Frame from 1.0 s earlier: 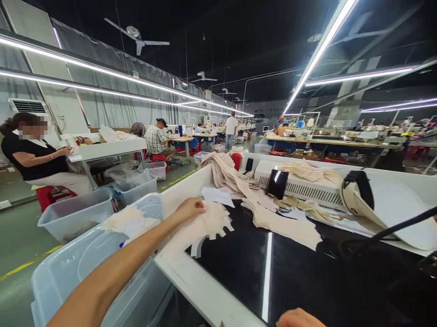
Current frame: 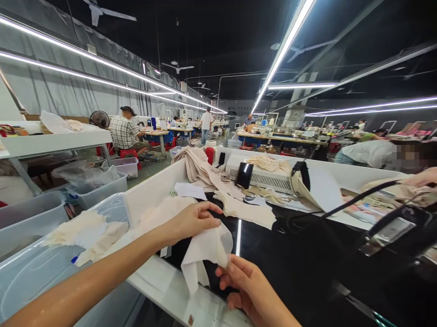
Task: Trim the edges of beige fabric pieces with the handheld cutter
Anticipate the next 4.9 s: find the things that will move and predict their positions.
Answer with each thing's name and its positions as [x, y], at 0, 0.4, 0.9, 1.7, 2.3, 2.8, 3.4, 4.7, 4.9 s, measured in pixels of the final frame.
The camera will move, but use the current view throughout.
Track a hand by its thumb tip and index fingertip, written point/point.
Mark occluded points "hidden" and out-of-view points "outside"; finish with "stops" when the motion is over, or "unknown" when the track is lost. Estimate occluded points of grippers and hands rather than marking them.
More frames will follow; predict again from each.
beige fabric piece: [205, 249] [217, 256] [224, 266] [213, 249] [219, 248] [222, 249] stops
black handheld electric cutter: [389, 241] [389, 241] [389, 241] [389, 241] [389, 241] [389, 241] [381, 235] [281, 224] [282, 225]
left hand: [226, 224]/[221, 216] [233, 233]/[228, 224] [237, 254]/[234, 246] [232, 270]/[242, 266] [239, 277]/[246, 265] [241, 280]/[247, 264] [239, 276]/[246, 264] [254, 286]/[252, 291] [256, 285]/[252, 289]
right hand: [223, 262]/[219, 276] [232, 280]/[233, 292] unknown

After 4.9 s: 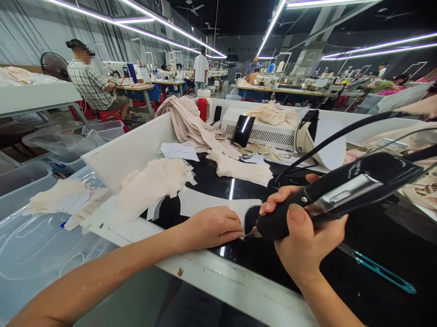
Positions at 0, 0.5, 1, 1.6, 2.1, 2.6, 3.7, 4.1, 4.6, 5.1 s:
beige fabric piece: [215, 207] [213, 206] [214, 207] [214, 207] [214, 206] [213, 206] [215, 206] [208, 219] [202, 217] [200, 216]
left hand: [245, 236]/[241, 237] [242, 228]/[242, 231] [239, 235]/[244, 237] [239, 237]/[242, 239] [238, 237]/[242, 239] [239, 237]/[242, 240] [238, 236]/[242, 236] [230, 260]/[233, 262] [254, 239]/[258, 236] [252, 237]/[254, 230]
right hand: [284, 200]/[304, 183] [284, 199]/[304, 180] [286, 198]/[311, 179] [287, 197]/[311, 181] [293, 192]/[316, 176] [283, 193]/[301, 182] [282, 197]/[307, 184] [325, 186]/[341, 183] [301, 181]/[321, 187] [299, 182]/[321, 186]

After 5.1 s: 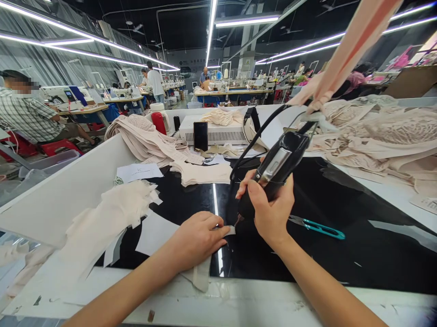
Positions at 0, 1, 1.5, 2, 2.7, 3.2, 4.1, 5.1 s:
black handheld electric cutter: [274, 169] [276, 169] [278, 170] [278, 171] [283, 168] [277, 172] [291, 183] [296, 184]
left hand: [227, 240]/[228, 232] [225, 239]/[229, 233] [226, 240]/[231, 233] [225, 239]/[231, 234] [224, 239]/[230, 235] [225, 238]/[231, 234] [218, 239]/[222, 243] [214, 243]/[223, 246]
right hand: [242, 179]/[259, 178] [245, 178]/[260, 179] [247, 179]/[262, 178] [246, 182]/[262, 179] [249, 179]/[265, 179] [245, 182]/[260, 179] [250, 193]/[268, 187] [255, 195]/[275, 180]

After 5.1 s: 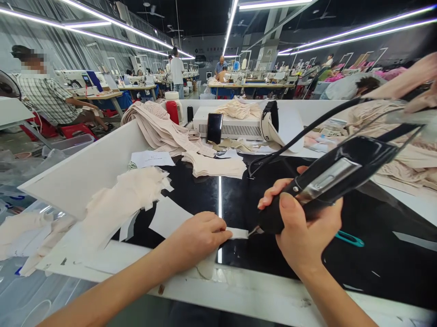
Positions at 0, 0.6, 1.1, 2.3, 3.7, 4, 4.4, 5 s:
black handheld electric cutter: [324, 182] [316, 173] [294, 171] [296, 179] [298, 183] [303, 181] [300, 179] [295, 177]
left hand: [221, 233]/[229, 237] [220, 231]/[229, 235] [223, 234]/[232, 235] [225, 233]/[230, 234] [226, 232]/[230, 232] [229, 235]/[228, 232] [228, 225]/[223, 231] [231, 226]/[230, 227]
right hand: [276, 189]/[298, 177] [272, 180]/[289, 174] [254, 178]/[270, 173] [257, 188]/[273, 178] [260, 191]/[276, 177] [261, 188]/[278, 177] [260, 186]/[276, 182] [253, 185]/[273, 181]

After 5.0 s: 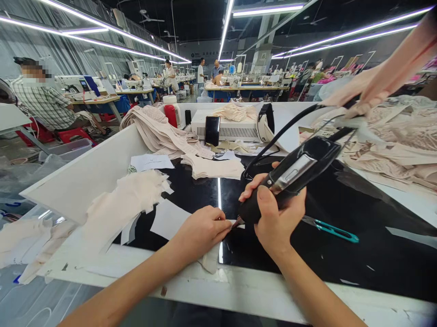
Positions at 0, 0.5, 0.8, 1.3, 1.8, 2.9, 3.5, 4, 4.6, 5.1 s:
black handheld electric cutter: [290, 176] [289, 176] [288, 175] [289, 175] [304, 171] [301, 174] [303, 174] [296, 171] [306, 174] [302, 175]
left hand: [231, 227]/[230, 228] [230, 226]/[230, 225] [229, 227]/[230, 226] [230, 228]/[232, 225] [228, 227]/[230, 225] [230, 226]/[236, 223] stops
right hand: [251, 185]/[270, 181] [250, 186]/[270, 182] [250, 185]/[269, 180] [252, 183]/[270, 180] [265, 176]/[279, 174] [266, 180]/[278, 177] [266, 181]/[281, 177] [260, 180]/[278, 176] [267, 180]/[283, 177] [263, 181]/[281, 175]

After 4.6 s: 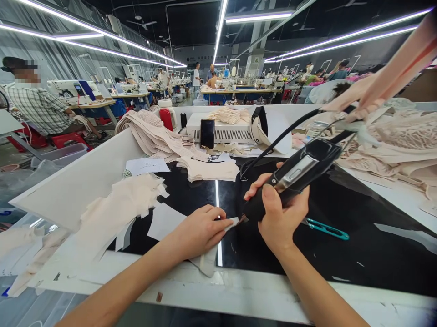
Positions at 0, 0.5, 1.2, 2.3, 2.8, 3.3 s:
beige fabric piece: [180, 228] [180, 228] [180, 228] [191, 219] [193, 219] [195, 221]
black handheld electric cutter: [295, 175] [292, 176] [290, 176] [295, 188] [297, 193] [297, 196]
left hand: [226, 229]/[234, 225] [225, 229]/[235, 224] [226, 230]/[232, 224] [206, 231]/[221, 233] [210, 235]/[220, 236] [228, 272]/[228, 240]
right hand: [259, 182]/[275, 178] [255, 182]/[273, 176] [253, 182]/[271, 179] [249, 195]/[271, 195] [251, 198]/[275, 200] [249, 199]/[277, 192]

